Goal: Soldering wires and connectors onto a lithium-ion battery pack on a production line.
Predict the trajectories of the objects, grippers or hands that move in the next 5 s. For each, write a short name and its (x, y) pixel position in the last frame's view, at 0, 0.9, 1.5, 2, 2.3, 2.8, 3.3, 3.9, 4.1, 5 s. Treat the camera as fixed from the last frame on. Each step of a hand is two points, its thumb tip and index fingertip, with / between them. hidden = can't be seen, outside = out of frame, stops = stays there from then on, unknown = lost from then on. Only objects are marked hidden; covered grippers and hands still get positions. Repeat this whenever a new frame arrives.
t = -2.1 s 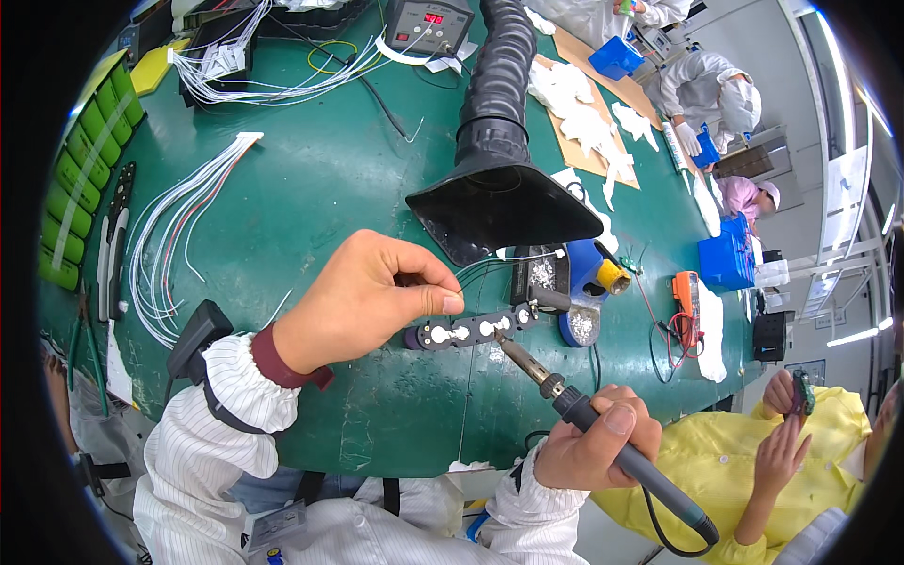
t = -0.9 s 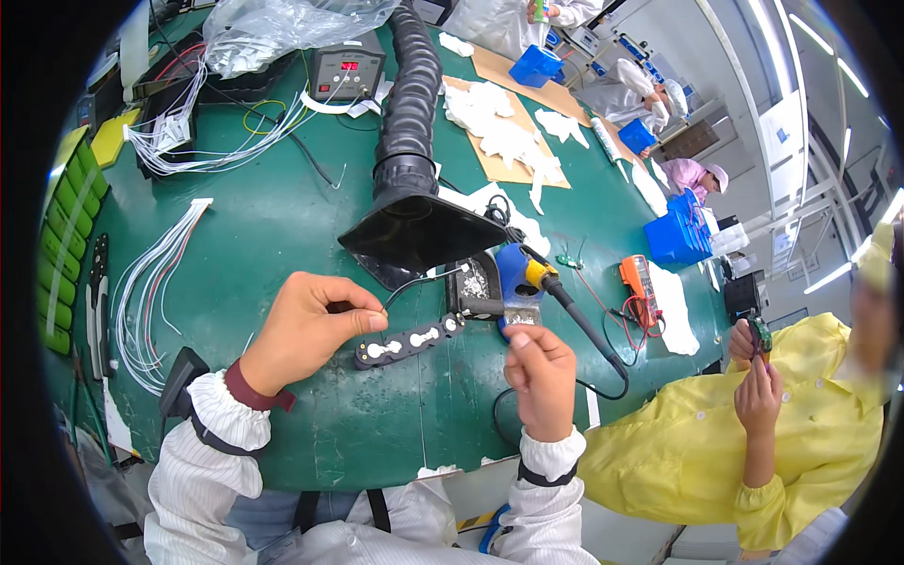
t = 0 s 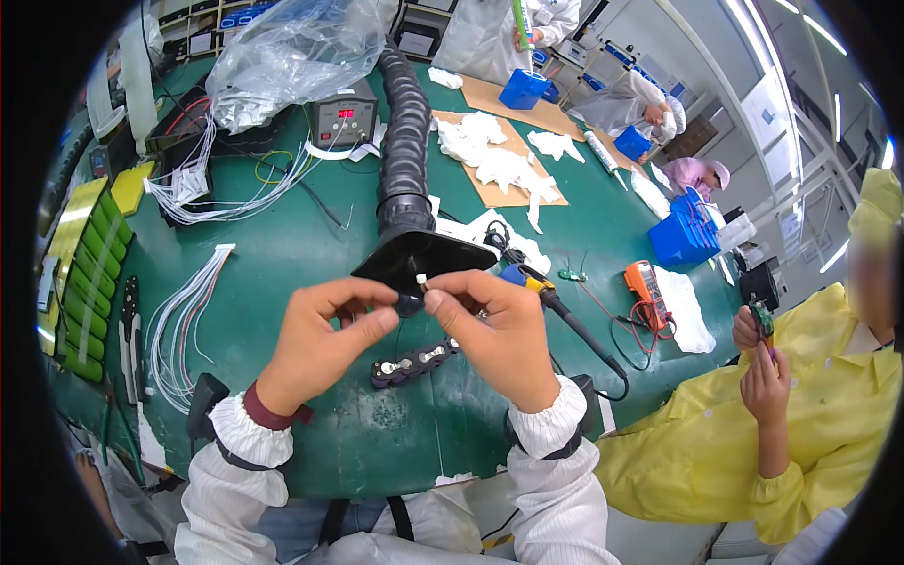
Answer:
short white and black wires with connector: (415, 292) (462, 317) (458, 295) (455, 290) (459, 280) (468, 280) (453, 286) (431, 280) (429, 283) (428, 287)
left hand: (393, 316)/(392, 301) (445, 278)/(444, 288) (465, 317)/(456, 324) (450, 300)/(441, 304) (445, 334)/(449, 311) (402, 333)/(450, 284) (421, 332)/(422, 309) (436, 336)/(431, 331) stops
right hand: (435, 301)/(432, 287) (462, 347)/(453, 350) (470, 323)/(462, 327) (481, 309)/(470, 317) (488, 287)/(480, 294) (503, 287)/(492, 294) (483, 296)/(472, 302) (450, 290)/(445, 295) (445, 292)/(440, 297) (574, 309)/(568, 296)

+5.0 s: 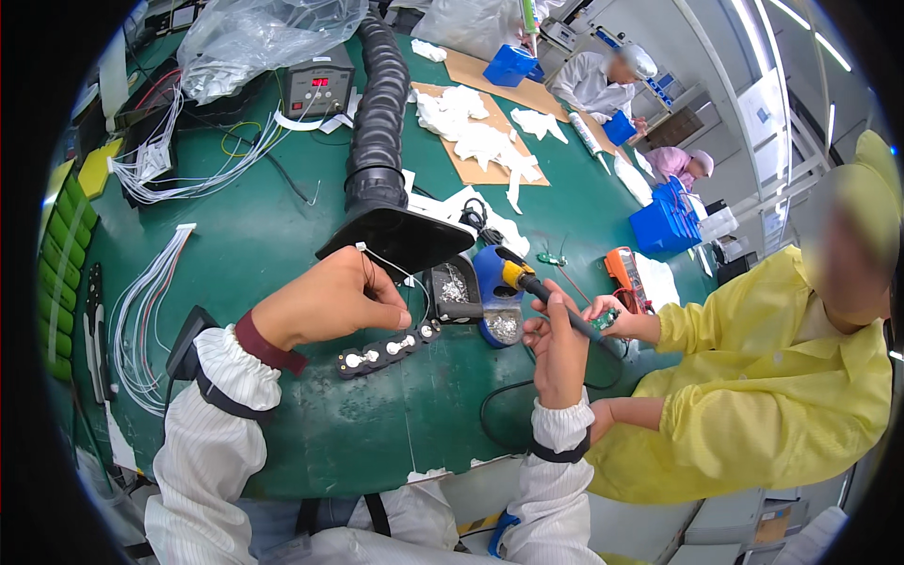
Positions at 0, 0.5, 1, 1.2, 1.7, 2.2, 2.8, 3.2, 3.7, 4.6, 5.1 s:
soldering iron with grey handle: (554, 301) (566, 369) (467, 312) (472, 300) (492, 332) (505, 396) (502, 407) (508, 407) (526, 398) (474, 429) (498, 414)
short white and black wires with connector: (398, 270) (388, 270) (384, 282) (379, 283) (380, 268) (389, 269) (420, 402) (414, 418) (413, 412) (401, 395) (391, 388)
left hand: (405, 323)/(397, 320) (406, 323)/(403, 321) (411, 329)/(409, 320) (409, 337)/(405, 328) (409, 322)/(404, 320) (408, 327)/(400, 323) (397, 377)/(398, 373) (382, 382)/(401, 382) (378, 388)/(396, 378) (385, 362)/(378, 367) (380, 355)/(380, 360)
right hand: (555, 297)/(549, 282) (550, 338)/(559, 319) (428, 315)/(444, 312) (428, 305)/(453, 297) (465, 330)/(471, 318) (486, 395)/(490, 378) (465, 415)/(479, 401) (457, 419)/(479, 402) (467, 417)/(487, 398) (406, 454)/(434, 460) (447, 432)/(457, 414)

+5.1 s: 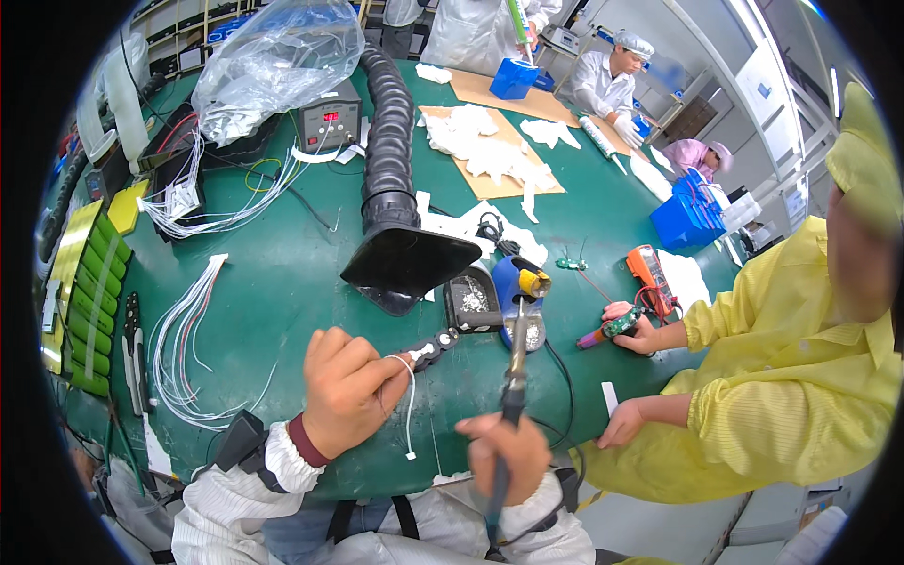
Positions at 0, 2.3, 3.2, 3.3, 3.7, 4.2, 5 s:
soldering iron with grey handle: (510, 412) (559, 306) stops
short white and black wires with connector: (412, 393) (413, 326) (392, 324) (378, 325) (372, 306) (374, 296) (403, 286)
left hand: (402, 364)/(400, 367) (411, 380)/(397, 382) (350, 345)/(354, 331) (354, 333)/(353, 321) (338, 261)/(344, 271) (345, 258)/(351, 274) (350, 279)/(357, 289)
right hand: (468, 434)/(473, 415) (407, 308)/(392, 312) (390, 319)/(377, 326) (373, 327)/(366, 333) (483, 318)/(472, 295) (383, 333)/(383, 319) (525, 350)/(492, 346)

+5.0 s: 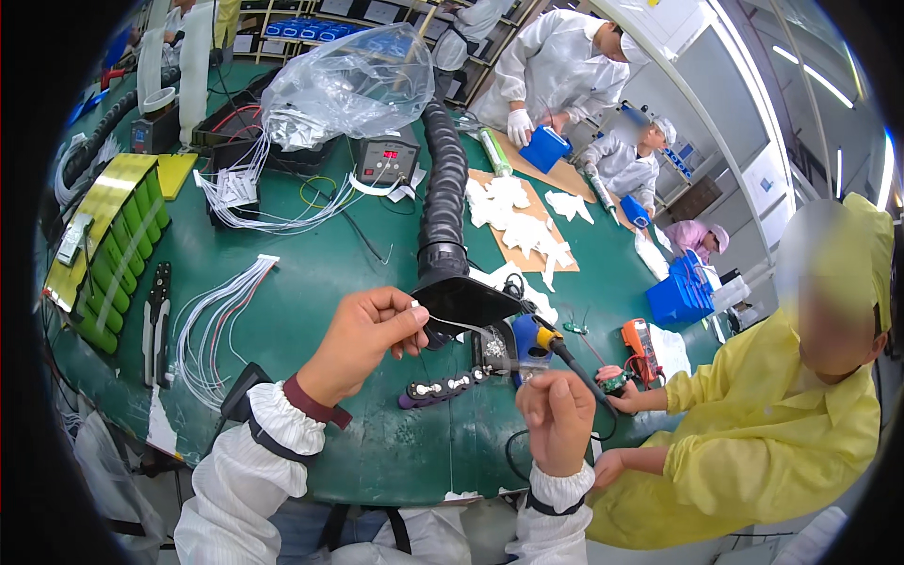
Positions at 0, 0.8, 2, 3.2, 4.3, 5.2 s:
soldering iron with grey handle: (569, 360) (596, 376) (488, 453) (484, 452) (471, 450) (493, 458)
short white and black wires with connector: (463, 325) (465, 323) hidden hidden (468, 328) (457, 306)
right hand: (554, 387)/(526, 382) (592, 362)/(597, 358) (486, 448)/(490, 430) (484, 447)/(486, 433) (476, 449)/(478, 430) (510, 466)/(508, 446)

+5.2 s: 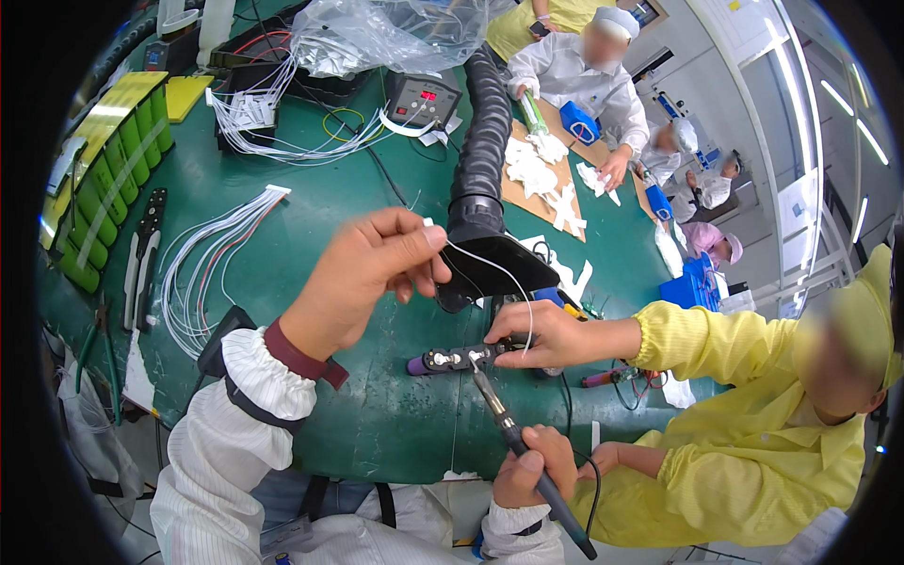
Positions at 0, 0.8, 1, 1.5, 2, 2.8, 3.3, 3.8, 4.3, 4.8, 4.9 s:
soldering iron with grey handle: (523, 451) (583, 507) (601, 445) (598, 351) (593, 343) stops
short white and black wires with connector: (501, 270) (346, 325) (280, 345) (351, 385) (467, 449) (397, 446) (401, 463) (390, 483) (388, 474) (403, 466) (400, 467)
left hand: (436, 230)/(434, 251) (306, 374)/(300, 367) (282, 397)/(286, 393) (325, 429)/(331, 425) (423, 481)/(433, 471) (412, 494)/(421, 494) (416, 506)/(423, 508) (412, 498)/(416, 498) (415, 491)/(417, 488) (431, 479)/(414, 470) (425, 475)/(403, 471)
right hand: (529, 455)/(527, 431) (547, 482)/(546, 468) (576, 417)/(578, 409) (586, 342)/(580, 335) (439, 465)/(426, 453) (429, 486)/(418, 479) (454, 458)/(452, 463) (445, 461)/(441, 461) (465, 454)/(463, 453) (433, 464)/(430, 465) (436, 464)/(432, 464)

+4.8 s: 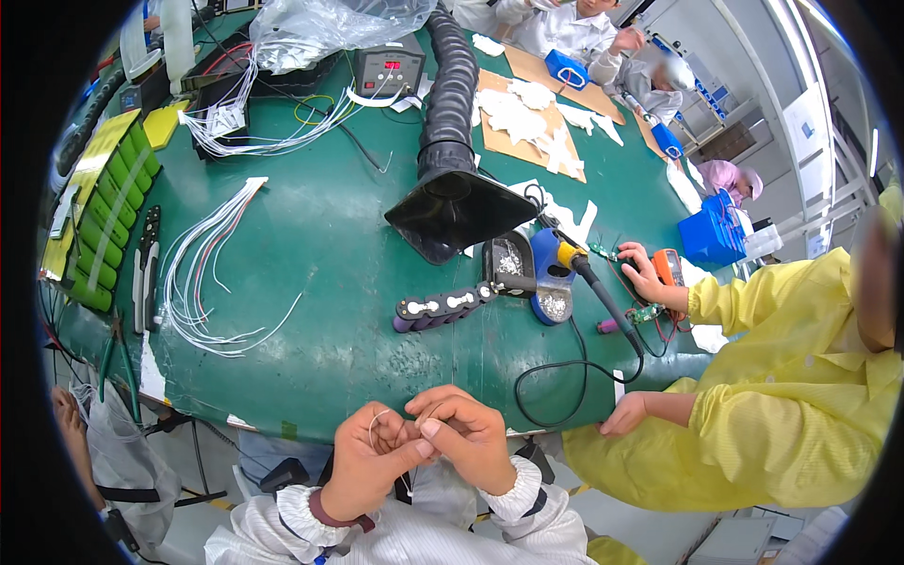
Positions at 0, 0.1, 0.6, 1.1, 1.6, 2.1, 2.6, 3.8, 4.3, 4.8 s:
soldering iron with grey handle: (590, 278) (590, 278) (590, 278) (590, 278) (590, 278) (590, 278) (590, 278) (489, 441) (479, 442) (476, 442)
short white and black wires with connector: (393, 428) (389, 429) (379, 411) (402, 429) (362, 406) (321, 399) (339, 410) (349, 405) stops
purple battery pack with black holder: (444, 308) (444, 308) (444, 308) (444, 308) (446, 307) (430, 375) (416, 401) (409, 399) stops
left hand: (422, 441)/(404, 431) (414, 436)/(391, 433) (413, 434)/(396, 427) (423, 432)/(426, 424) (377, 403)/(384, 406) (330, 394)/(341, 396) (361, 407)/(367, 411) (378, 399)/(363, 420) (379, 399)/(369, 417) (383, 398)/(374, 417)
right hand: (424, 424)/(421, 425) (426, 423)/(424, 424) (440, 402)/(440, 390) (442, 417)/(435, 416) (463, 321)/(468, 288) (448, 402)/(459, 380) (448, 434)/(460, 391) (483, 449)/(487, 420) (472, 448)/(476, 421) (472, 450)/(475, 424)

